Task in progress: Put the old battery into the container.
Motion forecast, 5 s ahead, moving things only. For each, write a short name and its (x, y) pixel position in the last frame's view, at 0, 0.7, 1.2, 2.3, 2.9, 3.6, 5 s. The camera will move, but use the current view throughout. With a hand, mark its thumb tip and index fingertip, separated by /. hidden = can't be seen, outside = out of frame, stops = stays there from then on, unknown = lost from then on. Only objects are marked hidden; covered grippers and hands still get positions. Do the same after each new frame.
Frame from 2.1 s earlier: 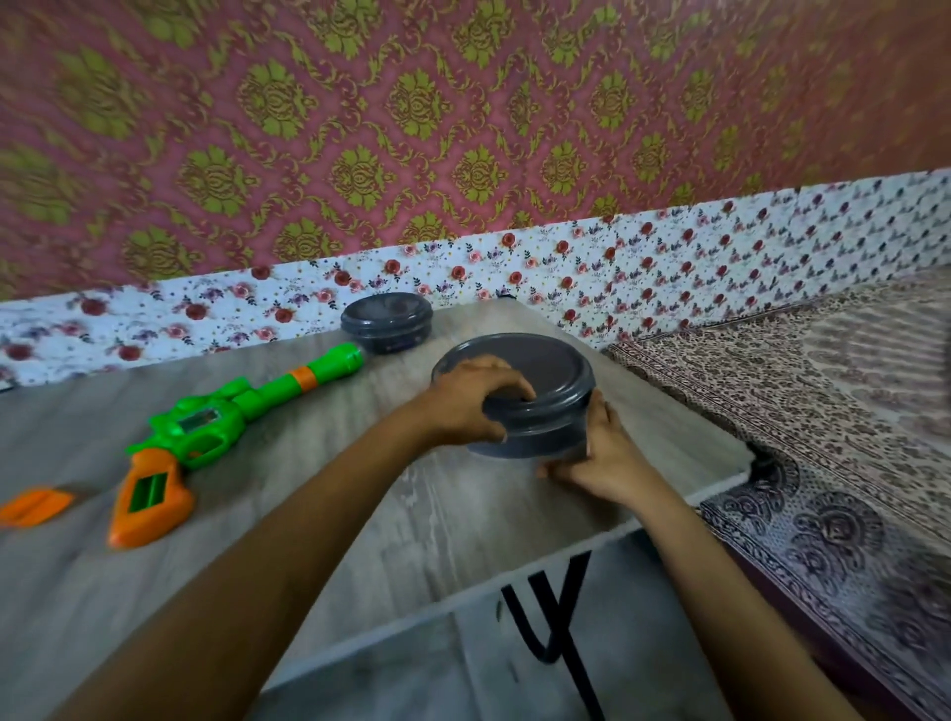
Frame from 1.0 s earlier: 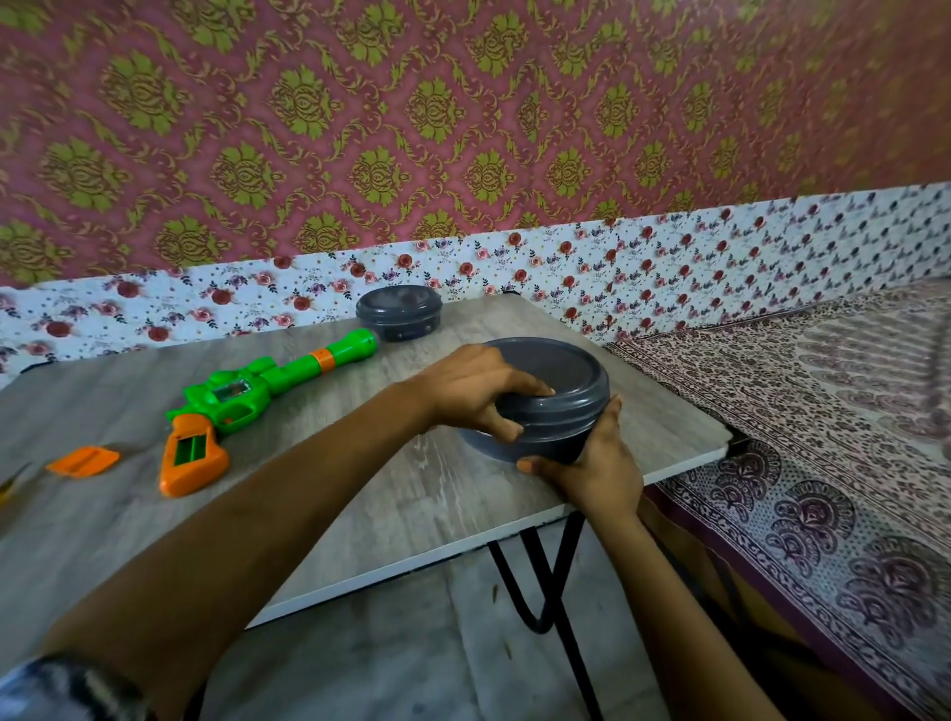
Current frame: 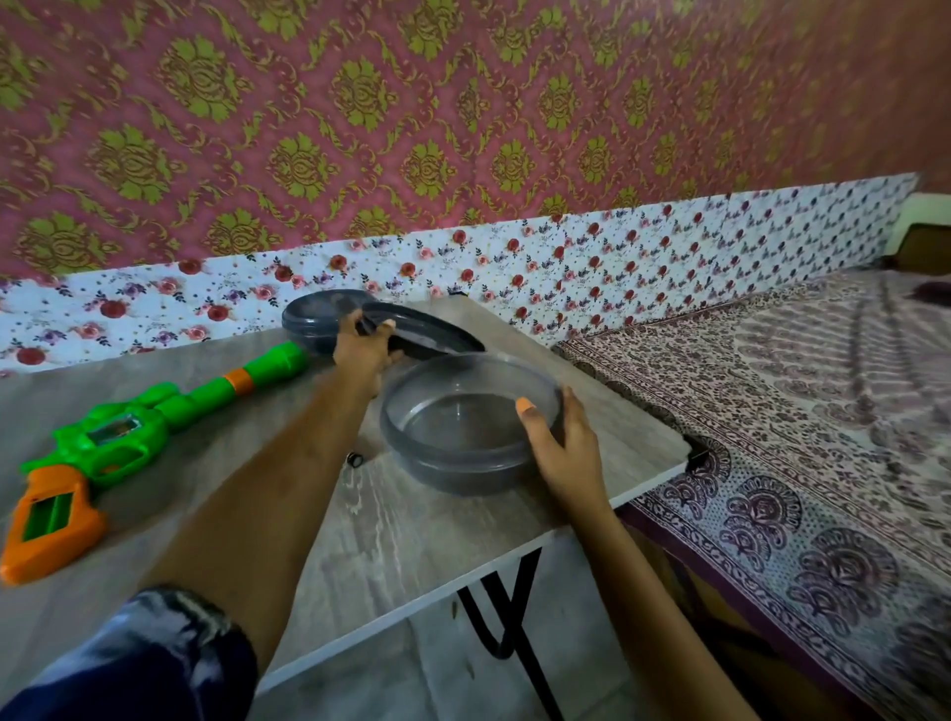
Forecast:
large translucent grey container: (470, 425) (469, 423) (470, 435) (470, 435) (470, 435) (466, 424) (428, 483)
large dark grey lid: (421, 332) (449, 341) (449, 341) (449, 341) (449, 341) (449, 341) (412, 390)
copper and white battery: (241, 530) (241, 530) (241, 530) (217, 454) (453, 409) (446, 432) hidden
pair of copper and white batteries: (355, 459) (355, 459) (355, 459) (298, 441) (485, 401) (493, 428) hidden
left hand: (392, 323)/(369, 313) (350, 366)/(349, 365) (235, 515)/(251, 478) (228, 464)/(229, 449) (442, 402)/(435, 391) (378, 344)/(393, 342) (309, 392)/(328, 380)
right hand: (521, 400)/(563, 378) (518, 399)/(555, 379) (311, 444)/(331, 387) (318, 438)/(297, 430) (494, 403)/(486, 401) (512, 380)/(537, 357) (528, 378)/(515, 389)

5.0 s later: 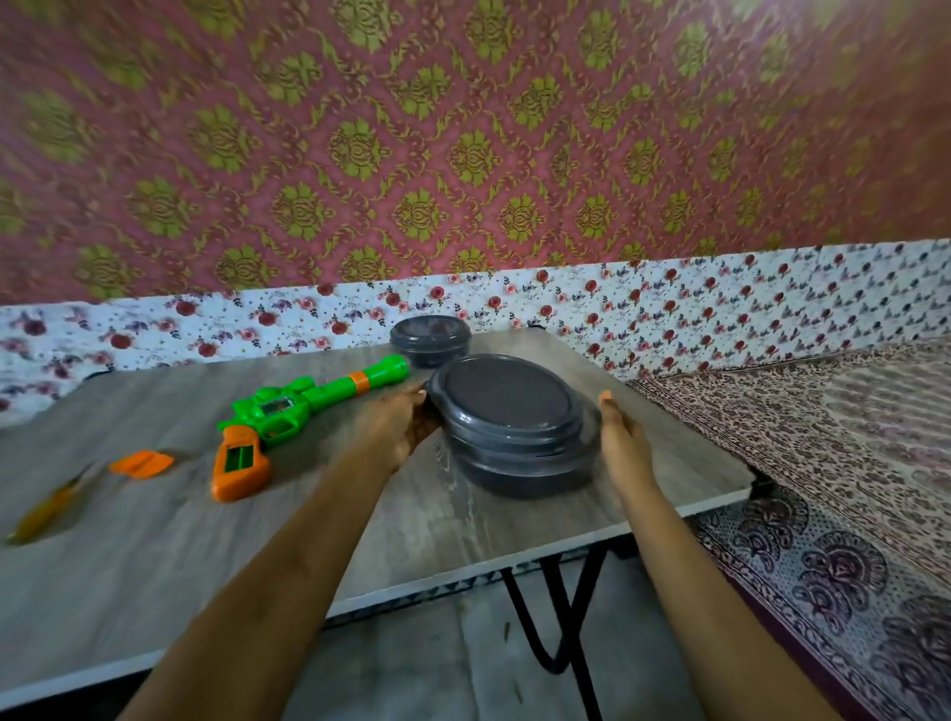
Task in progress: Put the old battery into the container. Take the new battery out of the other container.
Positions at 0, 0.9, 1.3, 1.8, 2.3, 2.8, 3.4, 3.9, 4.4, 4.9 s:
large translucent grey container: (523, 458) (522, 467) (520, 470) (522, 466) (520, 466) (524, 463) (522, 383) (513, 344) (504, 339) (518, 340)
large dark grey lid: (504, 397) (522, 408) (522, 413) (523, 412) (520, 410) (523, 406) (523, 343) (511, 316) (506, 316) (518, 318)
small translucent grey container: (431, 351) (431, 351) (431, 351) (431, 351) (431, 351) (431, 351) (431, 351) (431, 351) (411, 343) (468, 365)
small dark grey lid: (429, 330) (429, 330) (429, 330) (429, 330) (429, 330) (429, 330) (429, 330) (429, 330) (415, 327) (459, 341)
left hand: (426, 389)/(441, 381) (471, 397)/(457, 406) (470, 406)/(460, 414) (472, 406)/(459, 413) (490, 419)/(473, 416) (503, 448)/(503, 413) (505, 368)/(504, 350) (498, 329)/(499, 317) (465, 324)/(462, 313) (485, 373)/(470, 365)
right hand: (605, 393)/(591, 405) (567, 405)/(573, 410) (566, 412)/(573, 416) (559, 397)/(576, 408) (560, 426)/(564, 407) (544, 462)/(552, 412) (538, 379)/(543, 348) (528, 342)/(533, 321) (513, 338)/(524, 308) (505, 383)/(520, 349)

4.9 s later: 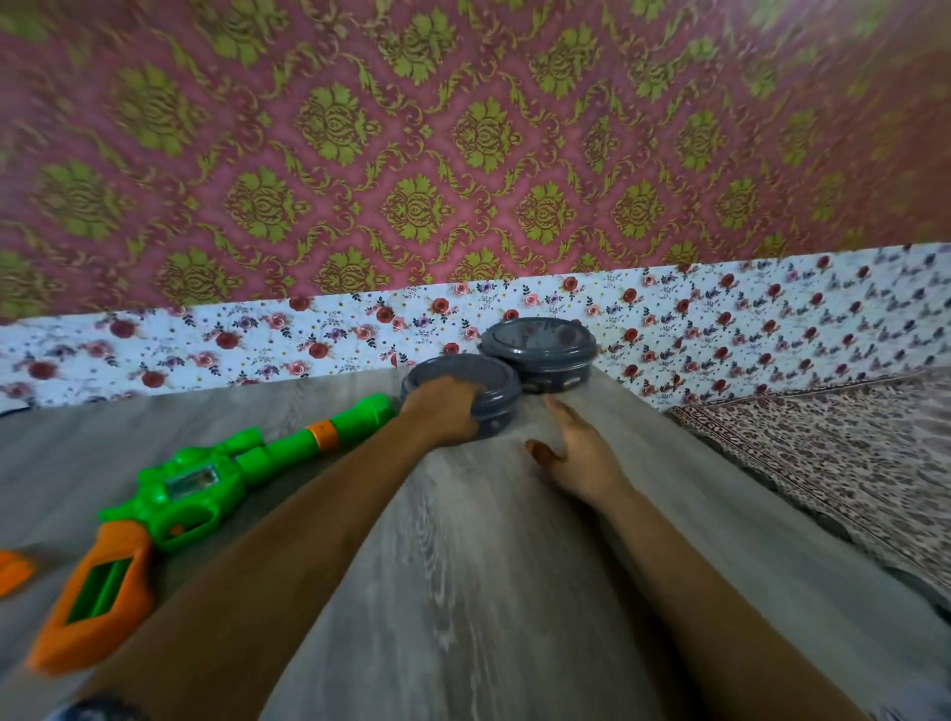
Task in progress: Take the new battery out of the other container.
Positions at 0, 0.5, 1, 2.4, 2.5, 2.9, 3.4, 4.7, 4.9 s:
small translucent grey container: (475, 415) (544, 599) (552, 666) (622, 618) (614, 590) (607, 581) (602, 566) (586, 569) (586, 569)
small dark grey lid: (464, 379) (540, 521) (550, 572) (617, 533) (627, 489) (488, 378) (491, 429) (489, 452) (489, 452)
left hand: (499, 425)/(479, 409) (517, 561)/(566, 533) (438, 630)/(505, 555) (619, 586)/(601, 522) (631, 515)/(603, 455) (460, 354)/(463, 387) (458, 441)/(444, 436) (574, 545)/(562, 526) (578, 540)/(557, 515)
right hand: (527, 438)/(547, 388) (561, 627)/(626, 497) (536, 720)/(651, 541) (578, 644)/(726, 533) (577, 643)/(726, 533) (612, 596)/(724, 500) (605, 592)/(710, 510) (622, 529)/(629, 520) (624, 519)/(628, 507)

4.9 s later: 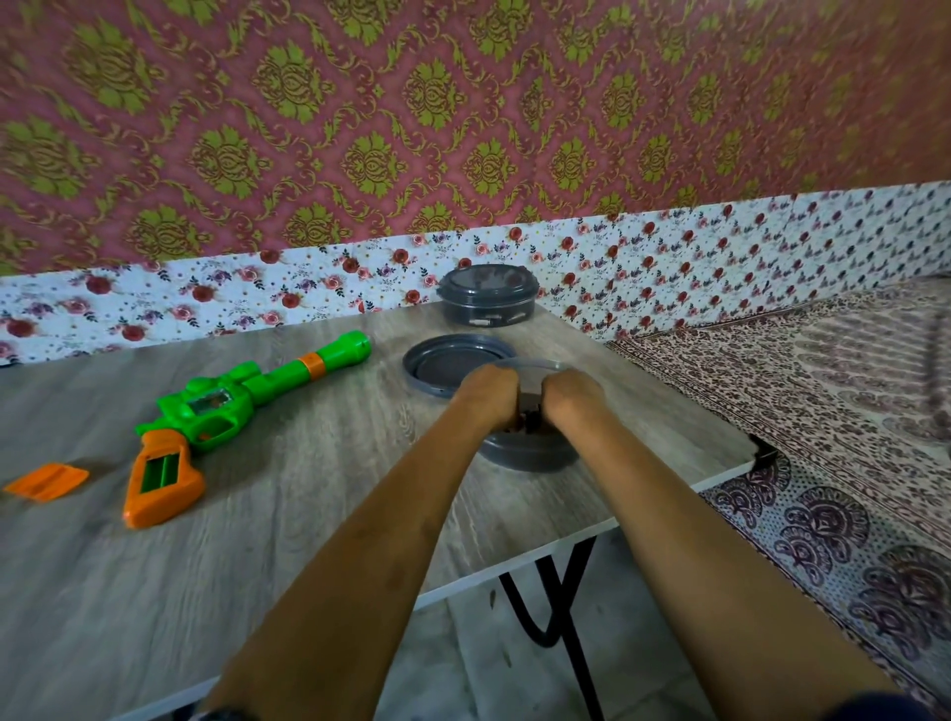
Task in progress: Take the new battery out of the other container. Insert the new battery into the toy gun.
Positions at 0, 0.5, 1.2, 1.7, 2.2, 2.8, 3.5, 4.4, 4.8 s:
purple battery: hidden (409, 353) (306, 465) (290, 430) (293, 419) (306, 435) (275, 424) (268, 442) (206, 420)
purple battery: hidden (469, 357) (357, 450) (362, 407) (350, 444) (337, 449) (320, 463) (317, 463) (268, 409)
purple battery: hidden (478, 361) (374, 461) (363, 444) (369, 453) (352, 461) (335, 472) (330, 472) (283, 409)
green and orange toy gun: (211, 409) (211, 409) (211, 409) (211, 409) (211, 409) (211, 409) (211, 409) (218, 379) (226, 367)
left hand: (522, 420)/(507, 406) (411, 367)/(394, 366) (304, 473)/(303, 467) (293, 437)/(288, 434) (297, 428)/(293, 419) (305, 434)/(293, 431) (235, 419)/(248, 399) (182, 426)/(175, 439) (189, 416)/(166, 409)
right hand: (555, 402)/(559, 396) (478, 375)/(483, 363) (360, 457)/(368, 447) (357, 422)/(346, 419) (345, 431)/(334, 422) (317, 417)/(313, 415) (275, 437)/(266, 435) (273, 443)/(275, 422) (221, 408)/(229, 386)

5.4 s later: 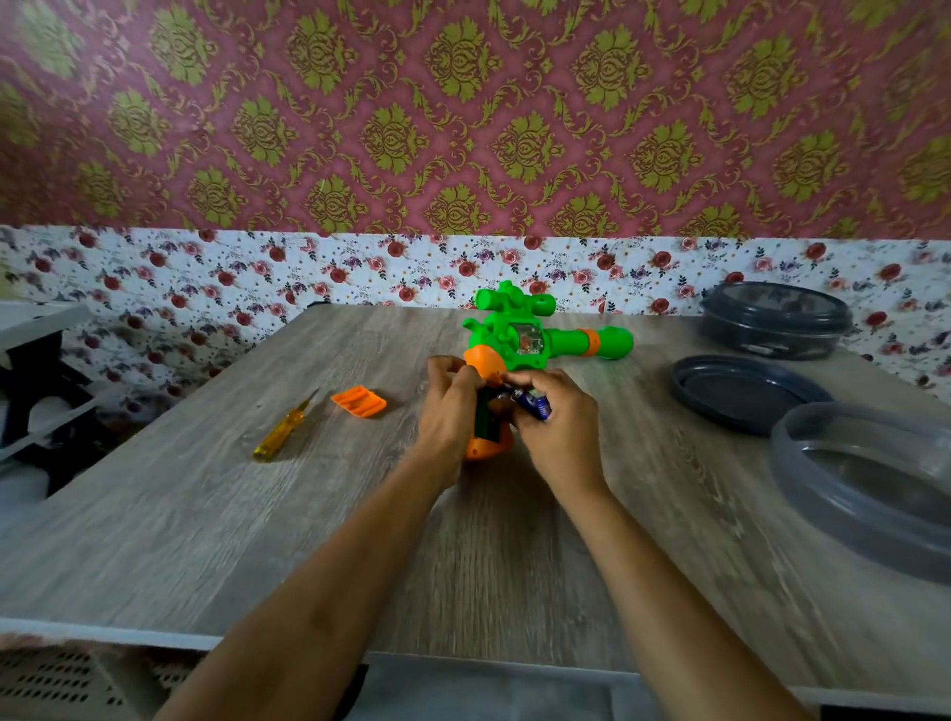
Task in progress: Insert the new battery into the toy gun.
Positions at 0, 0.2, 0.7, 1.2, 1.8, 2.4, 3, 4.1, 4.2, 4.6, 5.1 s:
purple battery: (501, 398) (501, 401) (489, 405) (481, 409) (479, 406) (489, 406) (487, 405) hidden hidden hidden hidden
purple battery: (532, 400) (529, 402) (514, 409) (517, 408) (500, 427) (547, 410) (526, 392) (482, 413) (483, 413) (480, 400) (485, 400)
purple battery: (541, 409) (536, 410) (522, 419) (524, 419) (505, 435) (562, 426) (550, 427) hidden hidden (532, 414) (528, 411)
green and orange toy gun: (519, 340) (517, 341) (503, 345) (507, 348) (503, 344) (508, 345) (508, 344) (492, 345) stops
left hand: (478, 372)/(475, 376) (479, 372)/(475, 375) (468, 378)/(461, 382) (471, 376)/(464, 381) (471, 372)/(459, 378) stops
right hand: (507, 403)/(505, 373) (502, 404)/(502, 374) (499, 409)/(489, 372) (498, 410)/(488, 381) (484, 428)/(487, 415) (546, 391)/(541, 393) (521, 383)/(510, 378) (475, 421)/(464, 383) (475, 421)/(467, 382) (478, 405)/(482, 392) (484, 403)/(480, 391)

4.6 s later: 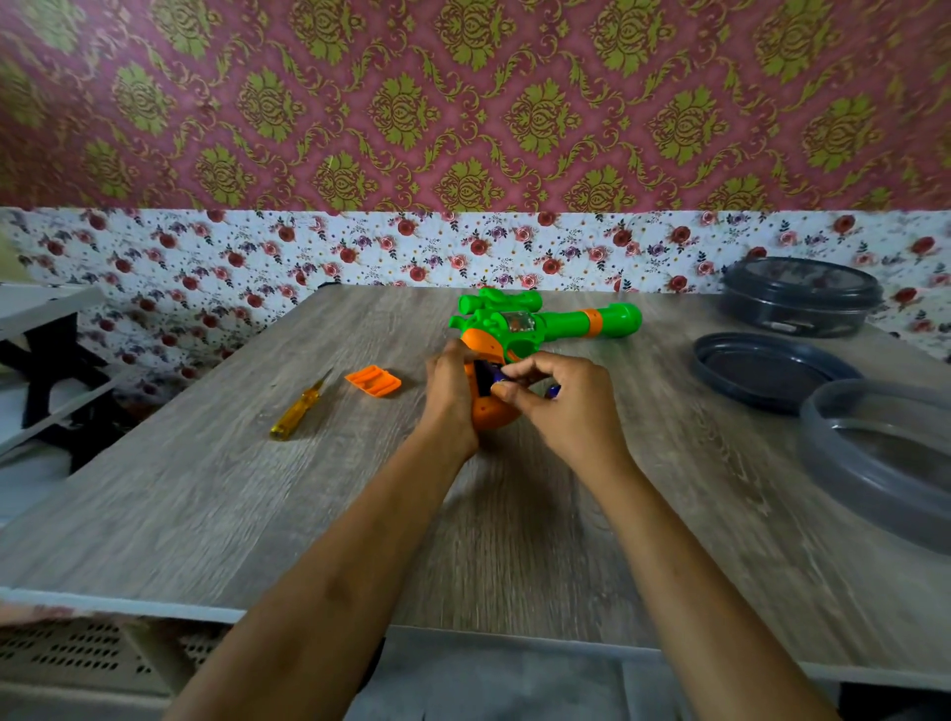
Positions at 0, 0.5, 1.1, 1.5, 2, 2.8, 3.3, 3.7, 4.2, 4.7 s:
purple battery: hidden hidden hidden hidden (495, 370) hidden hidden hidden (514, 379) (509, 371)
purple battery: (551, 391) (547, 388) (543, 386) (544, 371) (545, 354) (507, 356) (506, 364) (497, 370) stops
left hand: (481, 352)/(488, 355) (479, 349)/(489, 355) (484, 347)/(486, 362) (479, 352)/(491, 352) (470, 349)/(477, 353) (499, 343)/(517, 351) (490, 358)/(505, 361) (480, 360)/(510, 362) (490, 357)/(510, 358) (471, 357)/(477, 355)
right hand: (496, 383)/(500, 369) (504, 380)/(498, 368) (499, 379)/(496, 366) (491, 347)/(512, 342) (547, 352)/(573, 342) (506, 334)/(504, 316) (503, 357)/(507, 345) (493, 366)/(491, 364) (502, 393)/(537, 343) (500, 379)/(498, 388)

